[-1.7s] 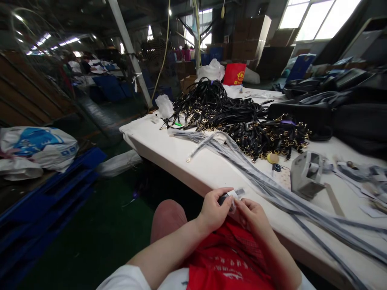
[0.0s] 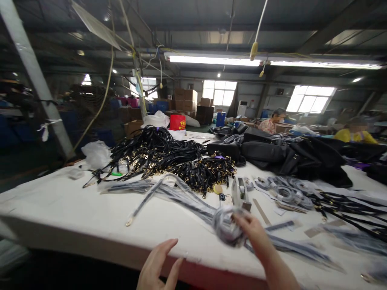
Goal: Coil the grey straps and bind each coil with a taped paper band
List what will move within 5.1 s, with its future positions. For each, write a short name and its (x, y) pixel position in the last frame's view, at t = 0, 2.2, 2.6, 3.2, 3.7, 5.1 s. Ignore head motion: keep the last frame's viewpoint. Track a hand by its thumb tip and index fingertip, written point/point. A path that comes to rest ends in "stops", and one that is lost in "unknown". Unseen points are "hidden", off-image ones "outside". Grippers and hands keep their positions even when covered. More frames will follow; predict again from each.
long grey strap in clear sleeve: hidden (96, 284) (185, 272) (199, 256) (208, 246) (204, 236)
left hand: (178, 262)/(177, 243) (16, 289)/(49, 266) outside (169, 283)/(167, 273) outside (187, 246)/(186, 252)

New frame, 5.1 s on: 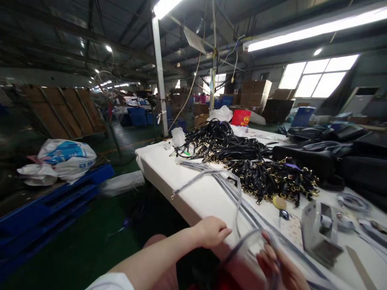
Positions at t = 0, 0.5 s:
long grey strap in clear sleeve: (254, 234) (234, 222)
left hand: (233, 231)/(231, 235) (220, 258)/(227, 277)
right hand: (270, 243)/(262, 230) (234, 212)/(234, 205)

